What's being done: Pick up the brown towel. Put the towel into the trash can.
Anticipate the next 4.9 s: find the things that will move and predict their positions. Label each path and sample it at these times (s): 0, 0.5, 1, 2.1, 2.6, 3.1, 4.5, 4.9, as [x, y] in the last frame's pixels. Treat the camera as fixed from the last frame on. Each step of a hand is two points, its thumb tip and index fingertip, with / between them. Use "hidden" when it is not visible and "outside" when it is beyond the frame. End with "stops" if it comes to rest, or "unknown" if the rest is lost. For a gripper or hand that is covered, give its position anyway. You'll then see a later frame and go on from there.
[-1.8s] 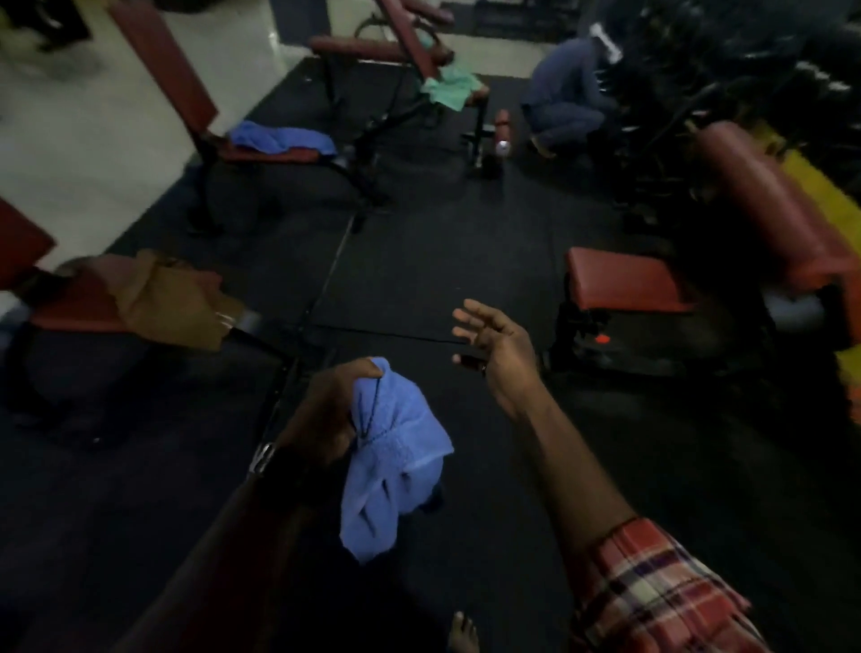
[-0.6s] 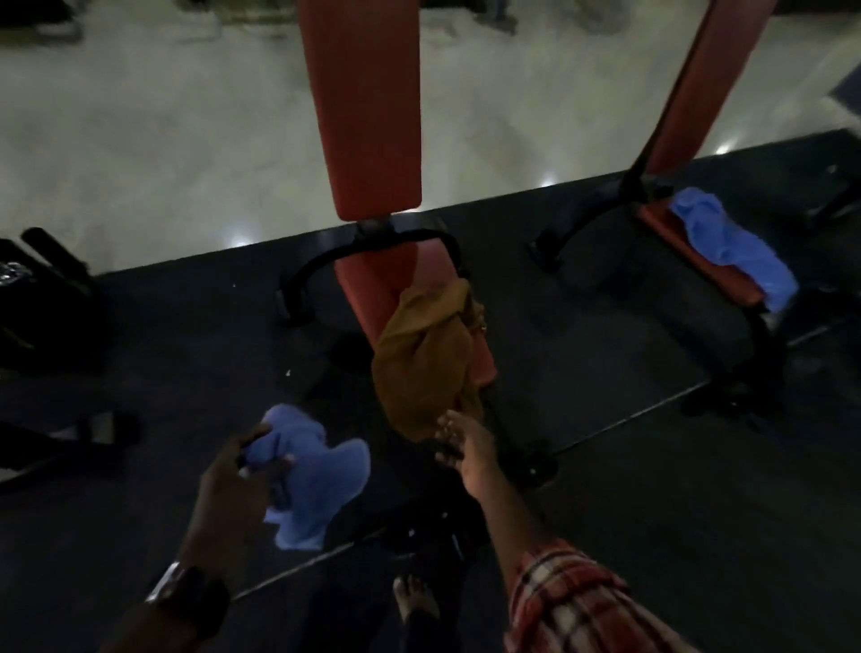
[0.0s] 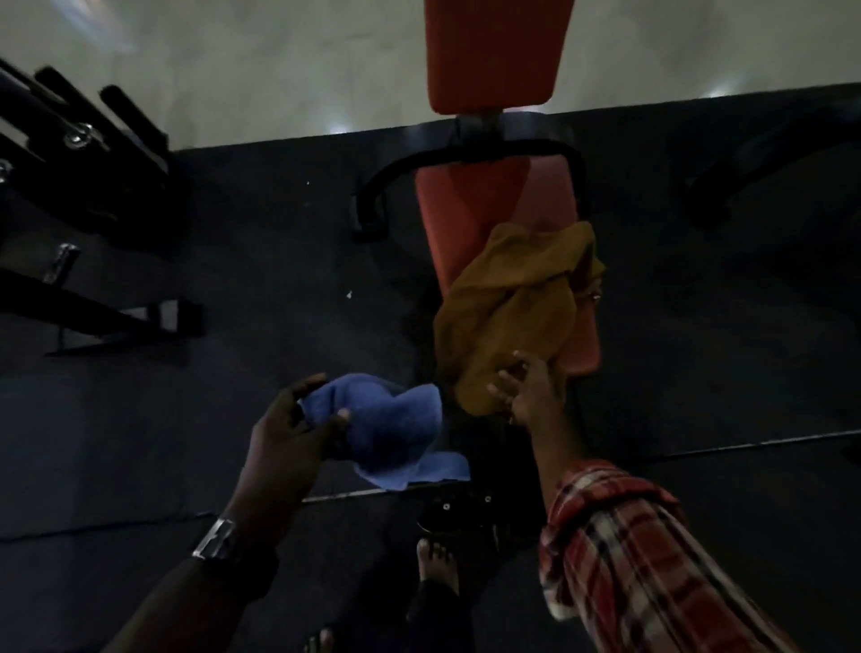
light blue towel: [386, 431] [250, 482] hidden hidden hidden hidden hidden hidden
brown towel: [514, 310] [530, 331] outside hidden hidden outside hidden hidden
left hand: [343, 416]/[325, 380] [189, 515]/[213, 459] unknown
right hand: [511, 355]/[507, 354] [454, 374]/[450, 349] unknown

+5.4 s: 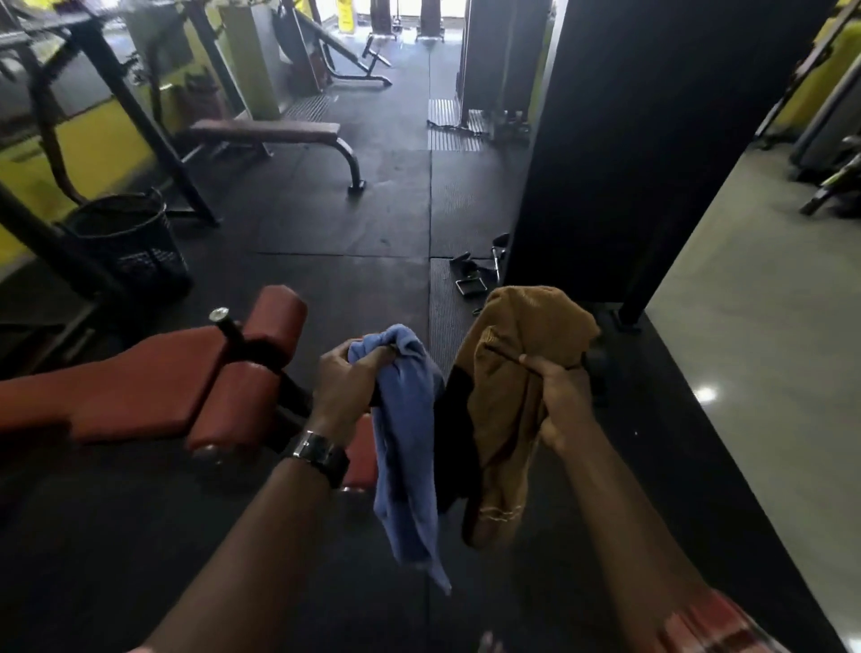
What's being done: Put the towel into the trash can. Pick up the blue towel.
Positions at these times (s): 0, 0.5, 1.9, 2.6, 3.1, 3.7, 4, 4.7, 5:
light blue towel: [405, 444] [429, 248] [277, 120] [152, 86] [99, 87] [114, 127] [114, 127] hidden hidden
brown towel: [511, 400] [495, 238] [304, 104] [182, 80] [115, 76] [85, 105] [114, 128] hidden hidden
left hand: [393, 345]/[390, 354] [411, 197]/[410, 204] [250, 102]/[246, 101] [127, 82]/[122, 78] [77, 90]/[74, 77] [65, 125]/[58, 130] [74, 115]/[66, 117] [164, 88]/[155, 86] [248, 81]/[242, 78]
right hand: [518, 353]/[527, 348] [495, 192]/[505, 186] [299, 88]/[298, 80] [182, 70]/[179, 68] [114, 71]/[106, 69] [74, 96]/[69, 101] [82, 107]/[79, 119] [125, 96]/[116, 97] [196, 84]/[192, 79]

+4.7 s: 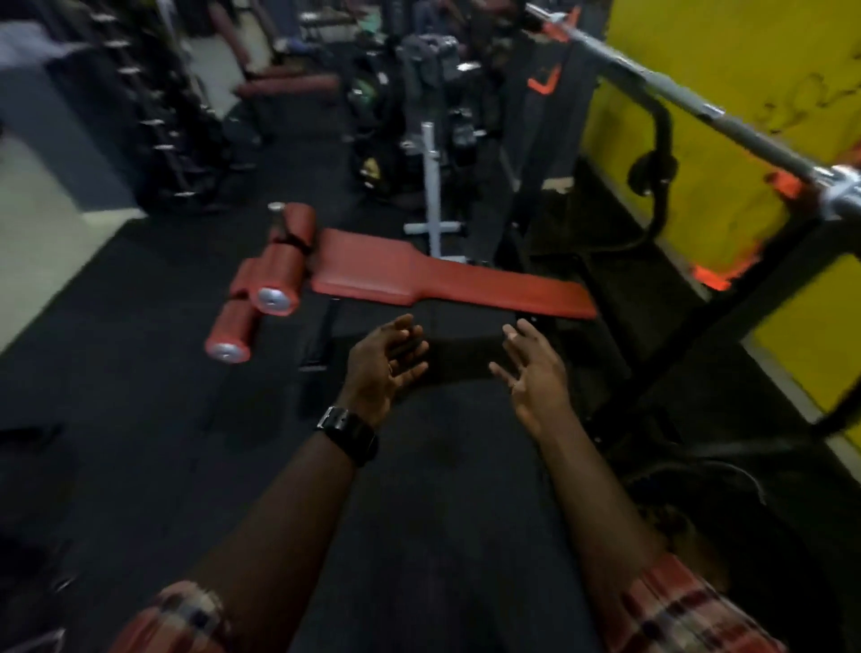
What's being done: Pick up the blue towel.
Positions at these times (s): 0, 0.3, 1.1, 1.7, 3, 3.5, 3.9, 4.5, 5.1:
left hand: [403, 334]/[415, 321] [154, 326]/[163, 313] outside outside [150, 41]/[153, 39] [213, 26]/[216, 25] [248, 20]/[248, 17] [302, 9]/[303, 7] [344, 4]/[345, 4]
right hand: [509, 337]/[514, 321] [291, 300]/[291, 285] [84, 185]/[84, 175] [59, 115]/[56, 107] [184, 42]/[184, 40] [236, 28]/[236, 27] [269, 20]/[268, 19] [319, 7]/[320, 9] outside/[355, 1]

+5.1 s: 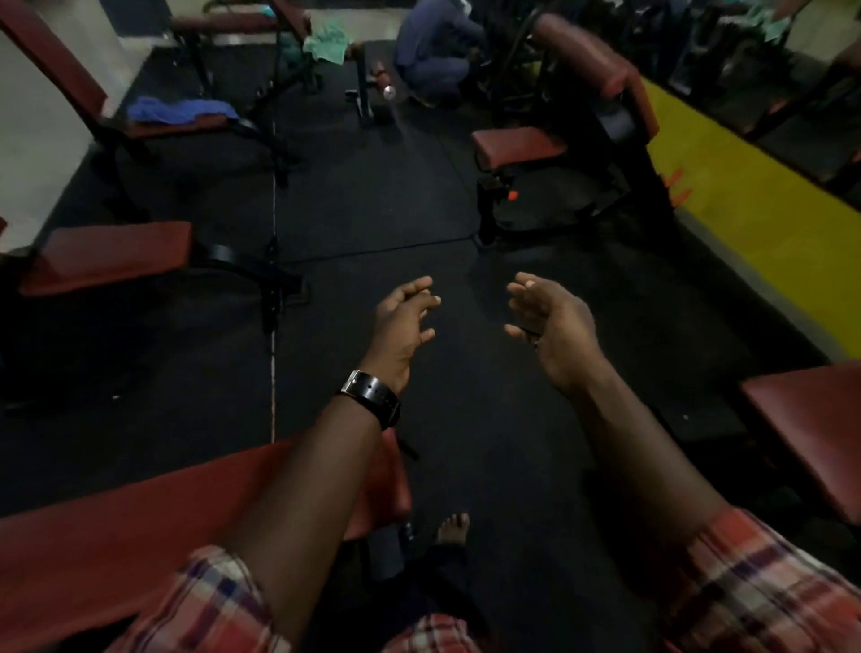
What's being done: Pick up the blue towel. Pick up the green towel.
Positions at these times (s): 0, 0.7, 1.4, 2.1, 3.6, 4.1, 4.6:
darker blue towel: [180, 110] [180, 110] [180, 110] [180, 110] [238, 45] [296, 30] [301, 26]
left hand: [436, 299]/[436, 282] [398, 104]/[393, 102] [293, 27]/[287, 22] [228, 21]/[227, 20] [229, 9]/[232, 3] outside outside
right hand: [527, 283]/[514, 274] [447, 87]/[439, 82] [322, 20]/[316, 17] [257, 7]/[253, 6] [241, 18]/[239, 21] outside outside

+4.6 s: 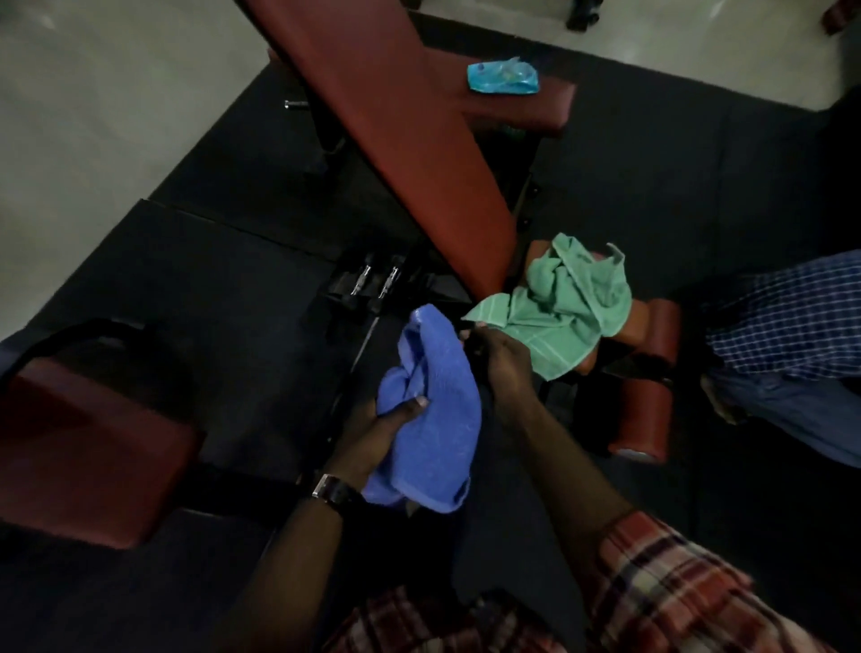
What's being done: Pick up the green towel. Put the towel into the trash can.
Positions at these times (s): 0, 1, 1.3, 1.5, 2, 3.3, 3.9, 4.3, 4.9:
darker blue towel: [430, 415] [454, 378] [414, 443] [359, 584] outside hidden hidden hidden hidden
green towel: [562, 307] [526, 306] [427, 327] [353, 431] outside hidden hidden hidden hidden
left hand: [427, 399]/[422, 389] [467, 336]/[464, 345] [421, 419]/[420, 425] [356, 642]/[361, 637] unknown
right hand: [472, 330]/[461, 340] [547, 261]/[556, 268] [462, 318]/[452, 315] [413, 423]/[398, 429] outside unknown

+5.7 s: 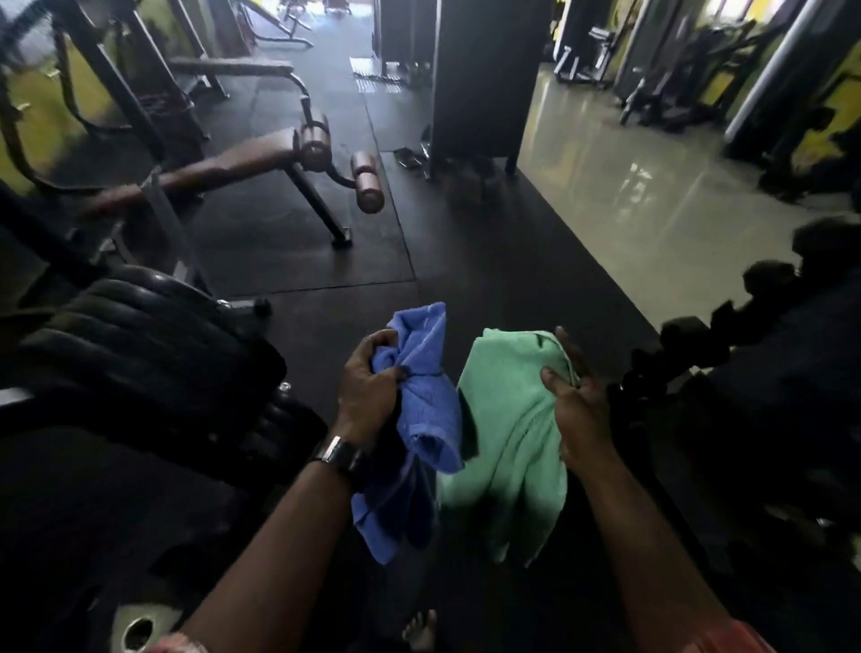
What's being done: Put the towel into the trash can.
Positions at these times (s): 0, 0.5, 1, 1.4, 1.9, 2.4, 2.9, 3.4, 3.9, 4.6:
darker blue towel: [410, 424] [430, 232] [413, 154] [406, 90] [409, 76] [382, 61] [361, 39] [324, 37] [262, 19] [171, 8]
green towel: [511, 434] [481, 244] [449, 143] [433, 103] [435, 75] [411, 58] [384, 43] [337, 35] [276, 23] [180, 3]
left hand: [405, 372]/[401, 340] [430, 203]/[430, 197] [407, 129]/[405, 125] [406, 83]/[402, 79] [399, 62]/[391, 55] [375, 48]/[369, 45] [353, 27]/[352, 29] [311, 25]/[311, 25] [245, 7]/[247, 9] outside/[159, 3]
right hand: [541, 371]/[553, 331] [497, 203]/[497, 192] [459, 128]/[456, 112] [444, 92]/[445, 78] [439, 62]/[439, 54] [418, 45]/[416, 37] [385, 26]/[387, 24] [333, 20]/[331, 19] [273, 9]/[270, 9] outside

